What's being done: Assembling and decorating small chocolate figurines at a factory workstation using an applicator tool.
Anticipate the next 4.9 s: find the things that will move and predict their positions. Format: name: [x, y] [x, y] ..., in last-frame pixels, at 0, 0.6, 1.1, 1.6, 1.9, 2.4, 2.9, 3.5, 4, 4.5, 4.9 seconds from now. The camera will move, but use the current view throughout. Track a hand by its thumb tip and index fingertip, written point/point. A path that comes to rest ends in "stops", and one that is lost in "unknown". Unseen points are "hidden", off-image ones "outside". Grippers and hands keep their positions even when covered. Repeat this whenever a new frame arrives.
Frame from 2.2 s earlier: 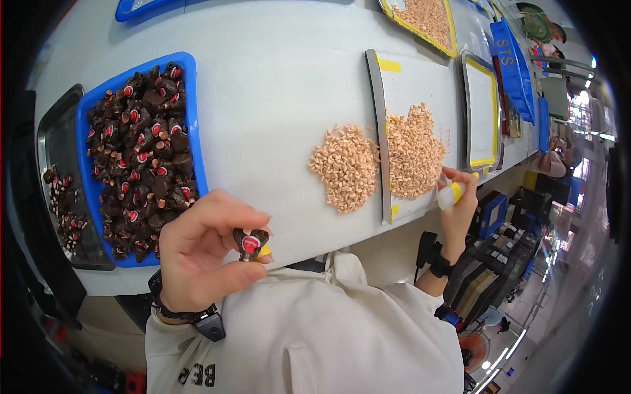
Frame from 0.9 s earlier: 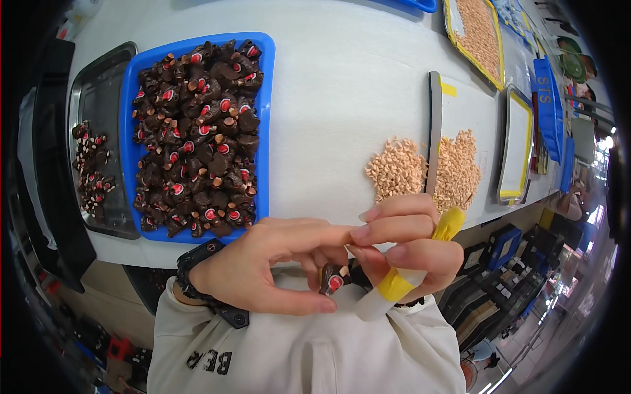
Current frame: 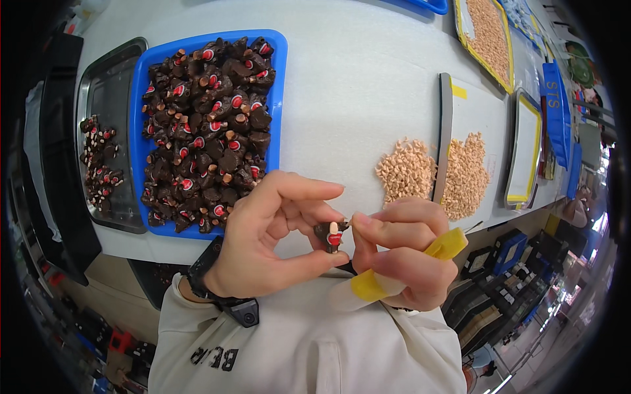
glue applicator bottle with yellow tape: [396, 273] [389, 272] [413, 264] [436, 294] [450, 306] [421, 292] [413, 289] [394, 204] [447, 278] [402, 250] [435, 248]
brown figurine with red badge: [331, 235] [333, 218] hidden hidden hidden hidden hidden hidden hidden hidden hidden
brown figurine with red badge: hidden hidden hidden [170, 219] [349, 219] [331, 235] [324, 225] [326, 236] [345, 280] [348, 286] [362, 286]
left hand: [336, 259]/[336, 197] [335, 239]/[328, 182] [140, 188]/[123, 156] [178, 221]/[173, 186] [340, 243]/[362, 195] [319, 267]/[328, 204] [312, 257]/[311, 198] [311, 265]/[320, 209] [332, 303]/[368, 225] [340, 308]/[370, 221] [353, 308]/[380, 214]
right hand: [348, 258]/[364, 250] [353, 250]/[368, 251] [377, 228]/[399, 240] [395, 282]/[438, 264] [435, 372]/[450, 281] [447, 348]/[368, 253] [434, 338]/[373, 252] [396, 203]/[390, 189] [381, 252]/[405, 262] [356, 230]/[383, 229] [391, 212]/[428, 217]

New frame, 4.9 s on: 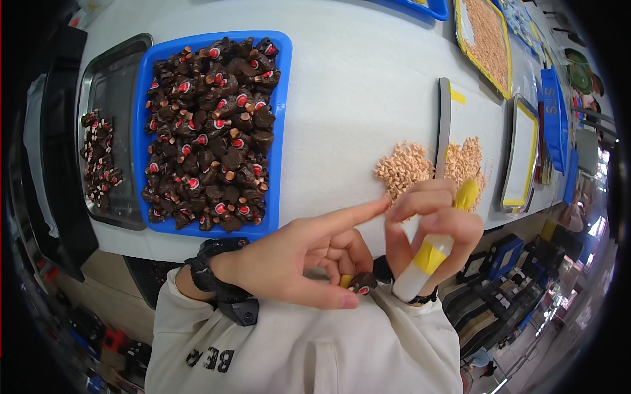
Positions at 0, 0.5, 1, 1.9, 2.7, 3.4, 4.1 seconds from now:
glue applicator bottle with yellow tape: [434, 246] [423, 257] [431, 260] [429, 287] [504, 239] [496, 228] [414, 269]
brown figurine with red badge: [362, 285] [351, 296] [348, 297] [344, 238] [327, 243] [341, 255] [343, 289]
tiny beige piece: hidden hidden hidden [376, 240] [332, 233] [348, 245] hidden
left hand: [353, 306]/[379, 214] [337, 319]/[381, 230] [330, 322]/[379, 234] [338, 269]/[355, 212] [329, 269]/[342, 214] [337, 281]/[361, 219] [330, 315]/[368, 224]
right hand: [391, 212]/[428, 216] [377, 231]/[405, 234] [374, 236]/[410, 237] [366, 242]/[398, 267] [491, 216]/[503, 224] [489, 210]/[501, 216] [365, 254]/[386, 252]

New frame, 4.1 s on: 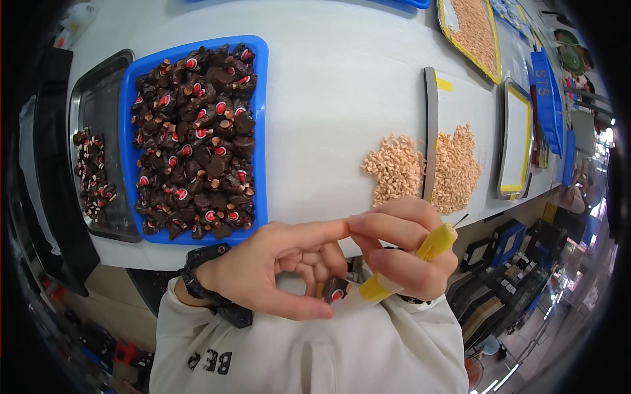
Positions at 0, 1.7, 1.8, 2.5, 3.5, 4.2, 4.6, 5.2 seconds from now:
glue applicator bottle with yellow tape: [406, 266] [414, 258] [415, 257] [393, 302] [412, 293] [406, 294] [458, 264] [377, 189]
brown figurine with red badge: hidden hidden hidden [315, 280] [327, 239] [323, 234] [317, 231] [318, 234]
left hand: [324, 316]/[357, 222] [141, 192]/[130, 165] [149, 195]/[142, 169] [314, 295]/[323, 258] [306, 256]/[327, 222] [302, 250]/[322, 213] [296, 247]/[311, 209] [298, 254]/[312, 211]
right hand: [355, 253]/[375, 251] [373, 229]/[396, 233] [374, 229]/[396, 233] [326, 282]/[345, 305] [438, 359]/[382, 256] [444, 349]/[367, 259] [438, 269]/[424, 223] [380, 185]/[372, 172]

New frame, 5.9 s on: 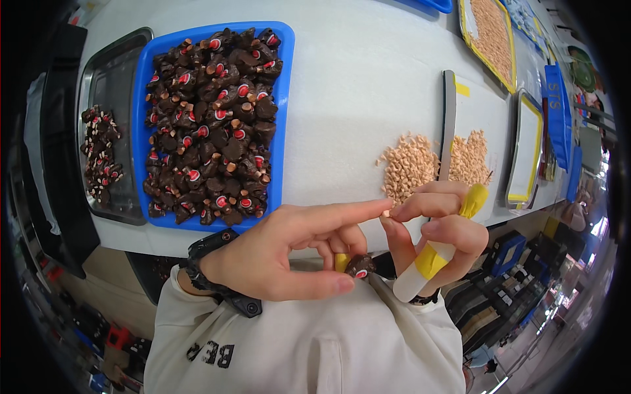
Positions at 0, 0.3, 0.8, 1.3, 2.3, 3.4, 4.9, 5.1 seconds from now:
glue applicator bottle with yellow tape: [438, 248] [429, 236] [429, 229] [449, 261] [494, 212] [495, 207] [497, 198] [497, 199]
brown figurine with red badge: [360, 268] [363, 267] [369, 266] [357, 220] [338, 223] [343, 231] [346, 236] [346, 239]
tiny beige piece: [385, 213] [380, 207] [393, 196] [402, 215] [343, 212] [349, 222] [353, 226] [353, 229]
left hand: [346, 287]/[381, 202] [352, 284]/[381, 198] [354, 284]/[381, 191] [349, 258]/[364, 172] [332, 250]/[346, 203] [335, 257]/[355, 209] [337, 259]/[359, 214] [337, 262]/[360, 217]
right hand: [379, 219]/[416, 233] [376, 214]/[403, 218] [391, 209]/[413, 203] [387, 225]/[422, 244] [490, 198]/[501, 195] [491, 197]/[502, 194] [493, 193]/[501, 188] [492, 192]/[501, 187]

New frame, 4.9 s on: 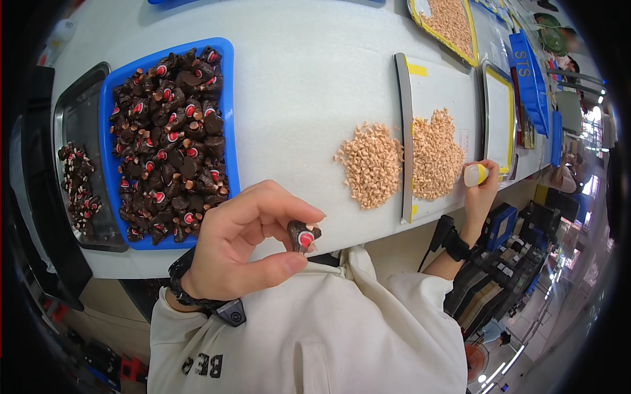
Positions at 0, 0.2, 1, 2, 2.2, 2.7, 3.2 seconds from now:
glue applicator bottle with yellow tape: [475, 174] [475, 175] [475, 174] [381, 254] [385, 257] [381, 255] [396, 267]
brown figurine with red badge: [304, 236] [303, 239] hidden [321, 280] [321, 280] [314, 282] [297, 226]
tiny beige piece: [310, 226] [309, 229] hidden hidden hidden hidden [298, 213]
tiny beige piece: hidden hidden hidden [323, 227] [326, 225] [328, 214] [330, 230]
right hand: [470, 170]/[478, 163] [468, 169]/[477, 163] [468, 167]/[476, 163] [307, 257]/[360, 241] [322, 238]/[373, 239] [334, 243]/[353, 235] [335, 256]/[358, 249]

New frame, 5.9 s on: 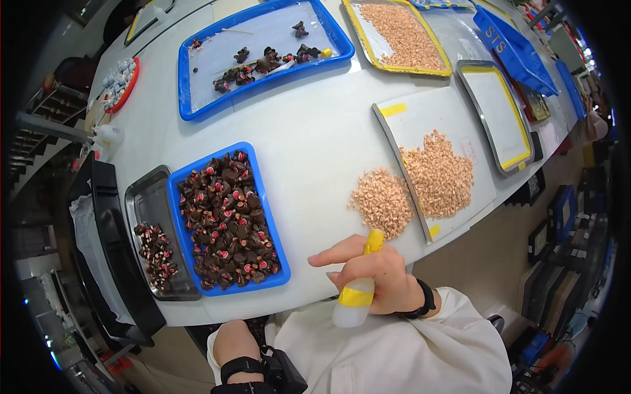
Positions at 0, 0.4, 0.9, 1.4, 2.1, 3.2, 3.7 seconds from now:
glue applicator bottle with yellow tape: [360, 284] [354, 286] [349, 290] [348, 289] [349, 289] [372, 265] [381, 270]
brown figurine with red badge: hidden hidden hidden hidden hidden [202, 239] [282, 247]
right hand: [328, 296]/[340, 277] [324, 298]/[335, 278] [320, 300]/[330, 280] [320, 300]/[329, 280] [320, 299]/[330, 280] [344, 260]/[352, 258] [358, 266]/[375, 252]

